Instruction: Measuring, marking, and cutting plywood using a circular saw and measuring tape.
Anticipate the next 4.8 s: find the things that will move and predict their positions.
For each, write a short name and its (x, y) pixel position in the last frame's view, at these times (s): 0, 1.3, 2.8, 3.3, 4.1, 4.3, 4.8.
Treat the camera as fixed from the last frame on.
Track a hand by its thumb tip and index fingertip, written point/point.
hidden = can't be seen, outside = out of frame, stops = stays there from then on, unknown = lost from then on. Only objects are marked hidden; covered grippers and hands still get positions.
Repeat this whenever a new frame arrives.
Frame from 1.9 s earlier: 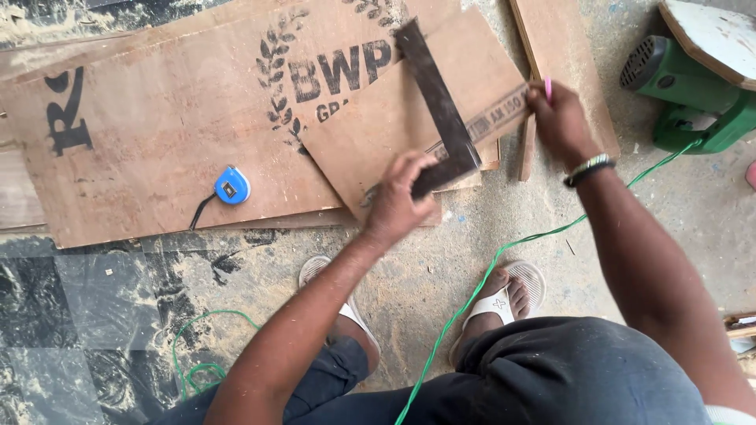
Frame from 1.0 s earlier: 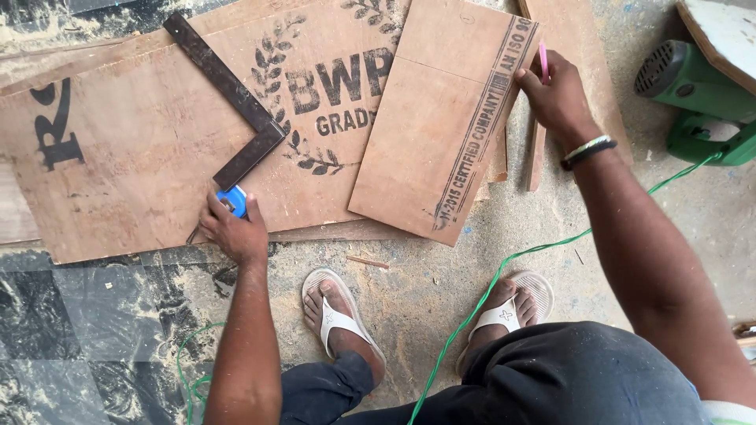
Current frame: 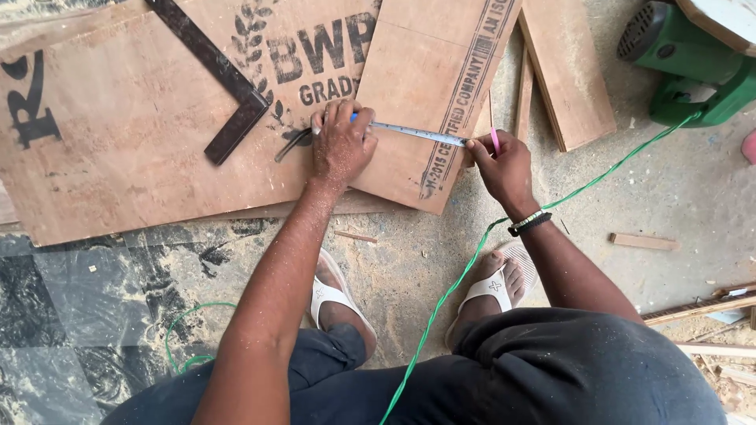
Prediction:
blue tape measure: (352, 119) (339, 113) (203, 207) stops
pink pencil: (495, 142) (454, 149) (564, 148) (596, 106) (486, 243) (457, 235) (439, 244)
small plywood panel with printed stripe: (425, 89) (415, 87) (428, 85) (426, 70) (381, 78) (449, 94) (449, 94)
long narrow plywood plank: (563, 50) (563, 50) (563, 50) (548, 40) (451, 140) (399, 150) (405, 162)
left hand: (368, 134)/(369, 117) (362, 120)/(360, 108) (370, 182)/(339, 118) (427, 201)/(378, 124) (374, 164)/(350, 124) (363, 170)/(342, 141) (410, 280)/(395, 270)
right hand: (470, 144)/(476, 151) (435, 138)/(442, 140) (554, 144)/(539, 155) (559, 118)/(597, 116) (458, 245)/(460, 247) (428, 240)/(430, 258) (426, 256)/(447, 255)

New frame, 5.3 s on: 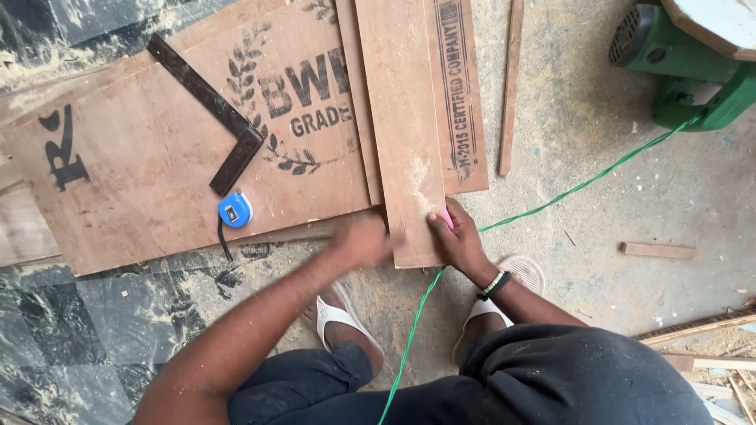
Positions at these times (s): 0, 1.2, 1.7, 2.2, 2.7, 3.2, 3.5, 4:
pink pencil: (446, 218) (444, 208) (451, 205) (453, 203) (453, 203) (452, 202) (452, 200) (463, 192)
long narrow plywood plank: (402, 118) (396, 104) stops
left hand: (404, 229)/(376, 237) (420, 70)/(352, 30) stops
right hand: (431, 215)/(430, 202) (428, 203)/(424, 191) (435, 199)/(426, 194) (437, 197)/(428, 194) (437, 197)/(427, 195) (434, 200)/(438, 211) (434, 197)/(431, 204) (445, 197)/(445, 203)

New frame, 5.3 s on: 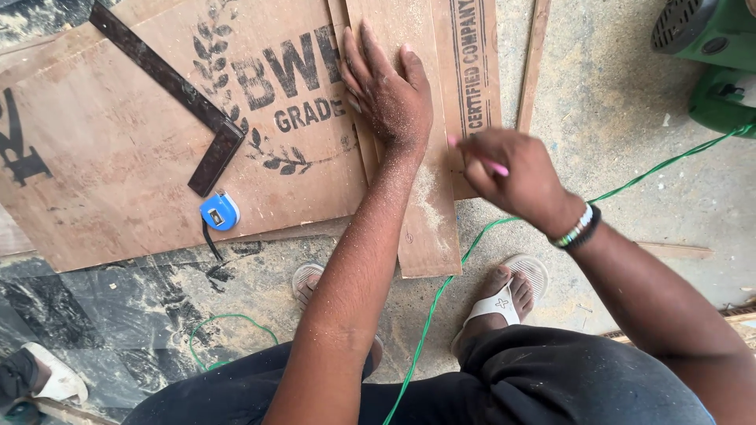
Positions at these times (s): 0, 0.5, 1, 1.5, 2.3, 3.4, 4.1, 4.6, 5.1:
blue tape measure: (219, 213) (219, 213) (219, 213) (219, 213) (219, 213) (219, 213) (219, 213) (233, 211) (409, 221)
pink pencil: (484, 161) (474, 17) (564, 188) (505, 207) (505, 213) (570, 125) (627, 138) (726, 66) (467, 182)
small plywood panel with printed stripe: (461, 77) (461, 77) (461, 77) (430, 119) (430, 124) (428, 116) (418, 147) stops
long narrow plywood plank: (410, 118) (403, 124) (387, 166) (149, 209) (142, 297) stops
left hand: (404, 50)/(358, 23) (404, 48)/(358, 23) (446, 73)/(359, 27) (265, 118)/(186, 40) (395, 130)/(359, 103) (375, 114)/(352, 85) (319, 132)/(301, 113) (254, 191)/(220, 189) (429, 185)/(417, 150)
right hand: (473, 154)/(461, 143) (458, 24)/(449, 15) (541, 187)/(522, 191) (486, 217)/(499, 227) (505, 198)/(478, 215) (545, 108)/(549, 106) (612, 129)/(624, 89) (669, 85)/(687, 61) (444, 182)/(441, 165)

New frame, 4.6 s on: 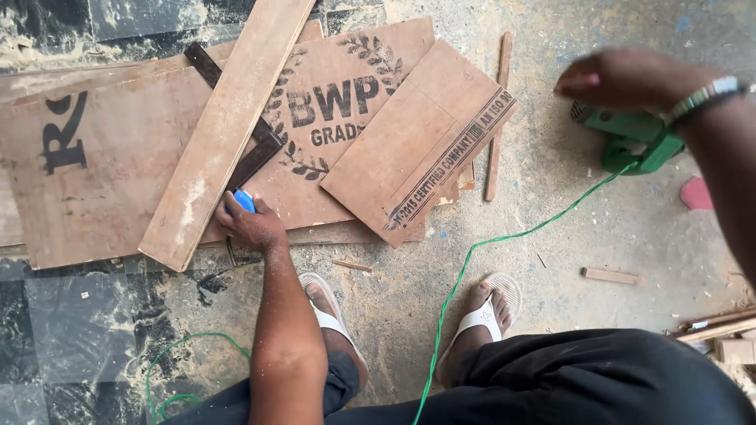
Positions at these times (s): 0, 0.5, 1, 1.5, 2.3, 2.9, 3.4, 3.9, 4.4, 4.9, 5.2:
blue tape measure: (242, 202) (418, 177) (393, 242) (360, 228) (350, 236) (347, 235) (347, 236) (347, 236) (347, 235) (396, 257) (392, 314)
pink pencil: (585, 80) (453, 161) (530, 79) (541, 109) (452, 178) (450, 174) (446, 178) (445, 180) (443, 178) (638, 126) (595, 150)
small plywood panel with printed stripe: (418, 142) (418, 142) (418, 137) (415, 139) (405, 145) (403, 143) (403, 143) (403, 146) (403, 144) (416, 142) (416, 142)
left hand: (257, 197)/(225, 192) (427, 163)/(413, 149) (399, 219)/(383, 210) (373, 211)/(366, 209) (364, 221)/(357, 215) (362, 221)/(354, 214) (362, 220)/(354, 215) (361, 221)/(354, 214) (360, 220)/(355, 213) (419, 232)/(413, 230) (438, 325)/(427, 276)
right hand: (562, 86)/(567, 86) (439, 157)/(433, 153) (509, 91)/(512, 86) (514, 114)/(520, 116) (438, 180)/(439, 178) (433, 177)/(439, 177) (428, 181)/(434, 181) (427, 182)/(434, 181) (426, 181)/(433, 181) (664, 138)/(632, 125) (574, 131)/(571, 118)

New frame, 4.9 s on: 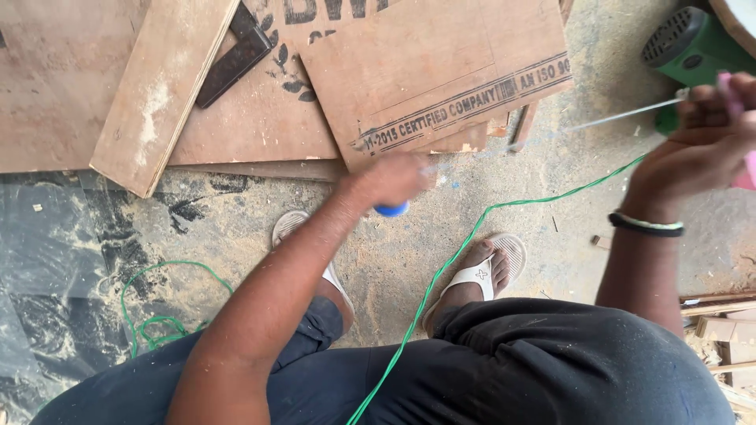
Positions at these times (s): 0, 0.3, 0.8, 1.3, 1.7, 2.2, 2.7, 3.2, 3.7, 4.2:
blue tape measure: (391, 205) (377, 264) (356, 256) stops
pink pencil: (729, 94) (657, 117) (605, 99) (621, 119) (513, 174) (434, 207) (444, 199) (449, 197) (451, 203) (449, 207)
small plywood panel with printed stripe: (435, 73) (435, 73) (452, 73) (461, 61) (446, 57) stops
long narrow plywood plank: (175, 59) (175, 59) (175, 59) (230, 25) (370, 95) (409, 101) (416, 66) (418, 33) (418, 41) (411, 59)
left hand: (422, 181)/(416, 176) (424, 283)/(422, 228) (286, 87)/(205, 28) (232, 122)/(153, 77) (388, 156)/(341, 159) (377, 173)/(346, 139) outside (363, 9)/(333, 20) (360, 12)/(337, 22) (359, 21)/(336, 29)
right hand: outside/(721, 92) (640, 87)/(642, 69) (571, 78)/(559, 85) (620, 87)/(594, 97) (495, 153)/(462, 160) (420, 192)/(410, 193) (431, 182)/(419, 181) (434, 179)/(424, 167) (435, 182)/(428, 168) (433, 187)/(426, 173)

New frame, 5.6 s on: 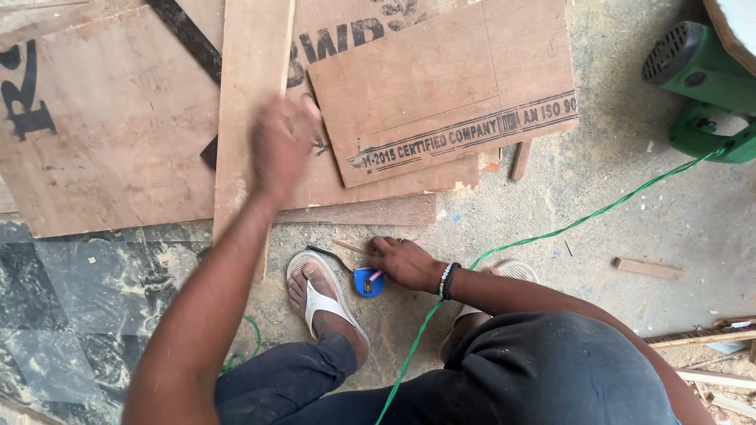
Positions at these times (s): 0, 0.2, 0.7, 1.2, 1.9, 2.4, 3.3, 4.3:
blue tape measure: (367, 282) (365, 281) (399, 267) (468, 143) (308, 86) (312, 108) (317, 111) (319, 113)
pink pencil: (376, 275) (383, 271) (421, 238) (521, 103) outside outside (446, 42) (434, 48)
small plywood panel with printed stripe: (443, 89) (443, 89) (443, 89) (443, 89) (430, 81) (423, 85) (428, 80) (429, 81)
left hand: (311, 118)/(307, 118) (366, 278)/(343, 243) (395, 294)/(397, 250) (485, 155)/(479, 130) (331, 82)/(325, 63) (328, 88)/(320, 80) (330, 91)/(322, 84) (331, 91)/(326, 84)
right hand: (382, 269)/(366, 259) (383, 271)/(376, 256) (403, 251)/(402, 238) (501, 135)/(499, 135) outside outside (421, 49)/(425, 47) (408, 54)/(418, 54)

